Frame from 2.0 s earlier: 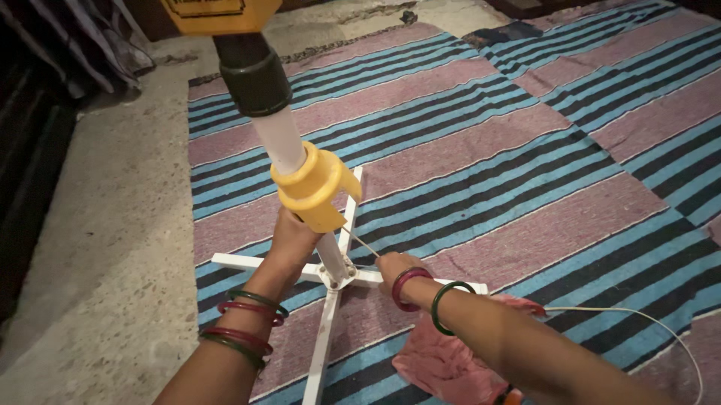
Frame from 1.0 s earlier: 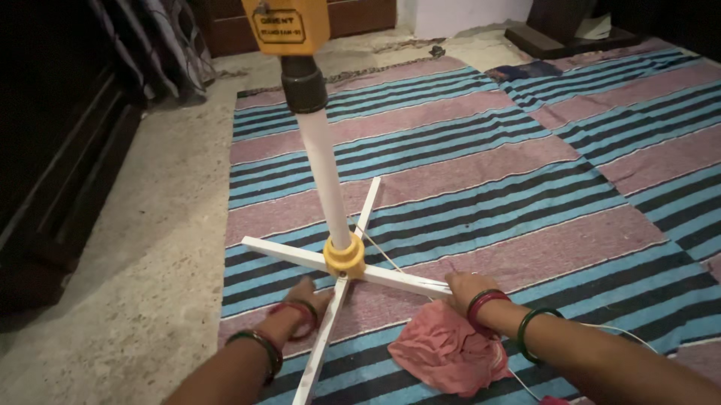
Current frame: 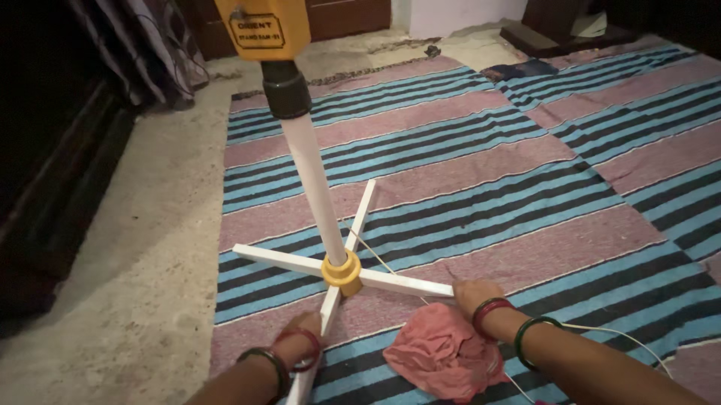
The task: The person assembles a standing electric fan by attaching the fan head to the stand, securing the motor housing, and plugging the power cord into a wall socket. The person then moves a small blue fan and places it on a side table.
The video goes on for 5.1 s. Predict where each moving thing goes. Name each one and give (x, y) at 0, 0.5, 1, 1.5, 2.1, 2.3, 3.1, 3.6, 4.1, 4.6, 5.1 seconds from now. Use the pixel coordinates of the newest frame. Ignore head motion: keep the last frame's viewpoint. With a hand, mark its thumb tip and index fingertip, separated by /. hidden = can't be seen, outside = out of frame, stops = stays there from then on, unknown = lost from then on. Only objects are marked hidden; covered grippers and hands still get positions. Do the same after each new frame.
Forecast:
white and yellow pedestal fan: (304, 152) (307, 157) (301, 163) (298, 173) (306, 177) (305, 159) (275, 172) (279, 178) (295, 186) (309, 198) (309, 198)
yellow plastic base cover: (341, 271) (341, 271) (341, 271) (328, 314) (326, 306) (332, 294) (334, 306) stops
green-handled screwdriver: (442, 290) (443, 300) (389, 345) stops
pink cloth: (444, 352) (444, 352) (440, 379) (395, 282) (463, 329) (505, 307) (543, 313) (543, 313) (543, 313) (543, 313) (524, 315)
white plastic end cap: (473, 312) (473, 312) (473, 312) (473, 312) (473, 312) (473, 312) (460, 322) (475, 327) (491, 324) (448, 289) (449, 298)
left hand: (324, 344)/(319, 332) (325, 350)/(317, 340) (341, 314)/(329, 310) (337, 283)/(310, 256) (333, 284)/(315, 270) (324, 293)/(307, 280) (305, 184)/(244, 172) (304, 191)/(277, 177) (303, 200)/(279, 188) (415, 277)/(399, 271) (448, 308)/(444, 293)
right hand: (461, 295)/(460, 292) (461, 302)/(462, 295) (413, 380)/(393, 341) (365, 288)/(362, 260) (485, 356)/(455, 320) (499, 317)/(482, 281) (462, 333)/(460, 326) (481, 347)/(476, 324) (492, 340)/(485, 331) (447, 303)/(444, 292) (500, 311)/(499, 296)

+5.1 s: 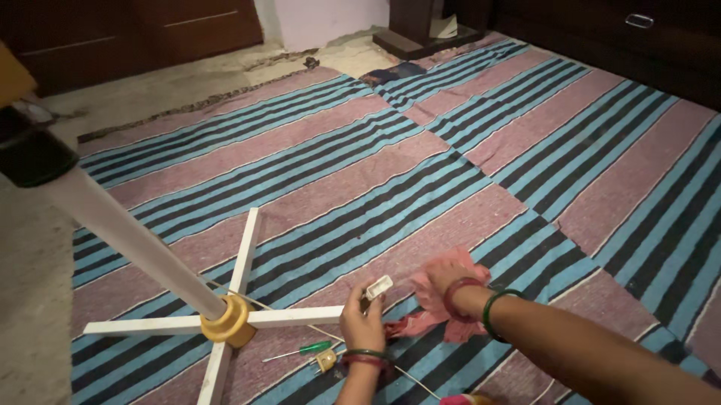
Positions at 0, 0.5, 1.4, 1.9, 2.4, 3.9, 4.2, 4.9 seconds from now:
white and yellow pedestal fan: (113, 223) (113, 223) (113, 223) (113, 223) (113, 223) (137, 217) (133, 218) (128, 223)
pink cloth: (448, 295) (366, 285) (462, 293) (494, 287) stops
white plastic end cap: (379, 287) (369, 286) (354, 284) (367, 290) (392, 287) (392, 323) stops
left hand: (379, 298)/(374, 283) (373, 304)/(359, 297) (352, 296)/(358, 291) (367, 300)/(366, 293) (373, 321)/(362, 304) (371, 323)/(372, 322) stops
right hand: (432, 289)/(430, 274) (372, 303)/(362, 290) (424, 286)/(420, 272) (375, 300)/(371, 289) (393, 300)/(395, 293) (399, 326)/(400, 323) (393, 330)/(397, 322) (404, 314)/(392, 280)

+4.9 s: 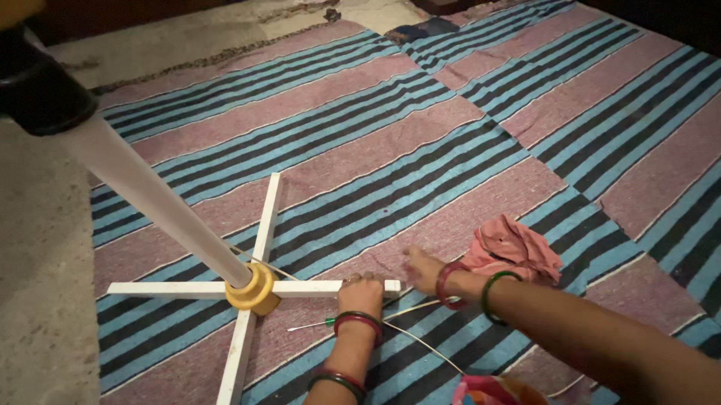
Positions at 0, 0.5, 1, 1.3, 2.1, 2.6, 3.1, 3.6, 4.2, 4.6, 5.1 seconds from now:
white and yellow pedestal fan: (130, 178) (125, 168) (134, 149) (140, 130) (140, 130) hidden hidden hidden hidden hidden hidden
white power cord with yellow plug: (421, 342) (421, 342) (421, 342) (421, 330) (455, 113) (423, 48) (320, 83) (276, 11) hidden hidden hidden
left hand: (374, 288)/(375, 287) (344, 275)/(347, 260) (196, 162)/(68, 174) (193, 146)/(142, 129) (198, 145)/(144, 139) (461, 158)/(498, 136) outside outside/(234, 10) outside outside unknown
right hand: (407, 277)/(395, 244) (398, 287)/(393, 280) (403, 300)/(408, 280) (435, 320)/(438, 308) (426, 130)/(427, 138) outside (346, 178)/(318, 196) (345, 80)/(351, 77) outside outside unknown

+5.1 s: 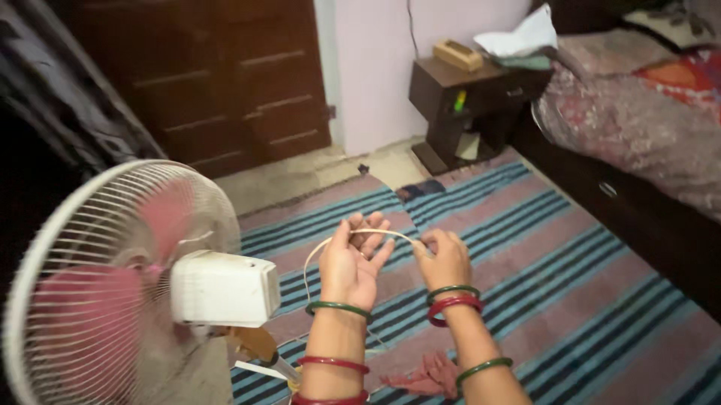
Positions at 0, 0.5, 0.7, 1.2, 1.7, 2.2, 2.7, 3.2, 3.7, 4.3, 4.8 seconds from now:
white and yellow pedestal fan: (197, 298) (197, 298) (197, 298) (166, 296) (132, 293) (156, 289) (160, 290) (162, 294) (147, 284) (142, 272) (136, 268)
white power cord with yellow plug: (383, 232) (344, 248) (304, 230) (224, 195) (185, 231) (228, 207) (293, 211) (202, 298) (193, 283) (195, 268) (186, 263)
left hand: (342, 224)/(361, 220) (238, 263)/(261, 258) (235, 263)/(278, 275) (151, 231)/(165, 258) (17, 204)/(17, 208) (56, 222)/(44, 209) (63, 222)/(49, 212) (46, 210)/(22, 222) (19, 208)/outside (11, 215)/outside (21, 184)/(7, 195)
right hand: (415, 243)/(426, 242) (425, 220)/(415, 235) (354, 196)/(336, 211) (259, 187)/(253, 203) (190, 239)/(191, 250) (254, 200)/(256, 196) (331, 184)/(329, 181) (205, 294)/(223, 273) (203, 280)/(210, 254) (201, 266)/(203, 235) (195, 257)/(205, 234)

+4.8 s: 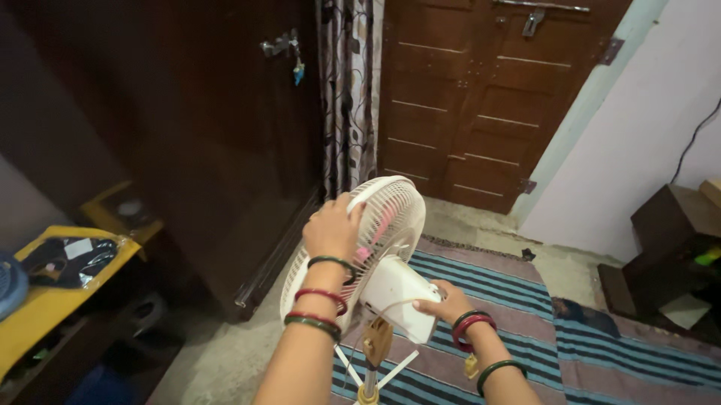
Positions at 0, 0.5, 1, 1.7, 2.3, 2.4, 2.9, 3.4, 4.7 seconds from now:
white and yellow pedestal fan: (372, 287) (378, 280) (379, 278) (375, 279) (373, 277) (373, 279) (366, 281) (369, 277) (373, 270)
white power cord with yellow plug: (403, 303) (410, 287) (415, 287) (422, 307) (408, 355) (413, 353) (427, 345) (424, 340) (425, 339)
left hand: (361, 204)/(347, 206) (368, 202)/(349, 198) (363, 203)/(346, 192) (396, 312)/(392, 315) (375, 330)/(369, 319) (381, 320)/(368, 322) (387, 317)/(370, 322) (387, 317)/(366, 311) (389, 326)/(365, 302)
right hand: (416, 305)/(427, 284) (421, 289)/(431, 276) (428, 292)/(444, 272) (436, 277)/(443, 270) (410, 298)/(427, 272) (409, 300)/(427, 274) (401, 306)/(416, 282) (402, 306)/(420, 280) (409, 291)/(422, 283)

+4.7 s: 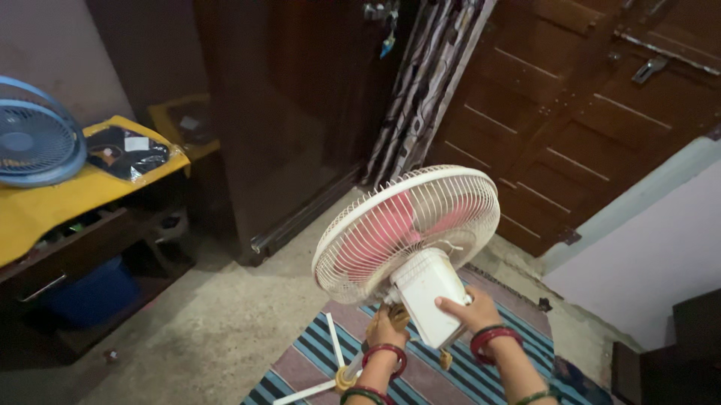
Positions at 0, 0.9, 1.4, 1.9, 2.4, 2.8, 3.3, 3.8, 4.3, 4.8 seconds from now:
white and yellow pedestal fan: (408, 270) (409, 276) (414, 278) (413, 286) (403, 308) (421, 295) (428, 297) (429, 297) (432, 288) (439, 269)
white power cord with yellow plug: (439, 356) (433, 362) (409, 362) (387, 363) (400, 377) (413, 390) (412, 388) (411, 385) (401, 385) (402, 400)
left hand: (405, 330)/(388, 299) (406, 338)/(393, 318) (388, 349)/(387, 344) (381, 352)/(383, 345) (402, 356)/(396, 335) (425, 352)/(415, 322) (417, 338)/(409, 317) (410, 337)/(411, 321) (401, 345)/(402, 337) (412, 362)/(394, 327)
right hand: (441, 303)/(454, 298) (452, 301)/(457, 295) (455, 304)/(481, 293) (433, 330)/(477, 304) (440, 350)/(492, 314) (462, 322)/(515, 286) (465, 326)/(514, 293) (466, 321)/(514, 288) (462, 318)/(515, 295) (486, 337)/(528, 322)

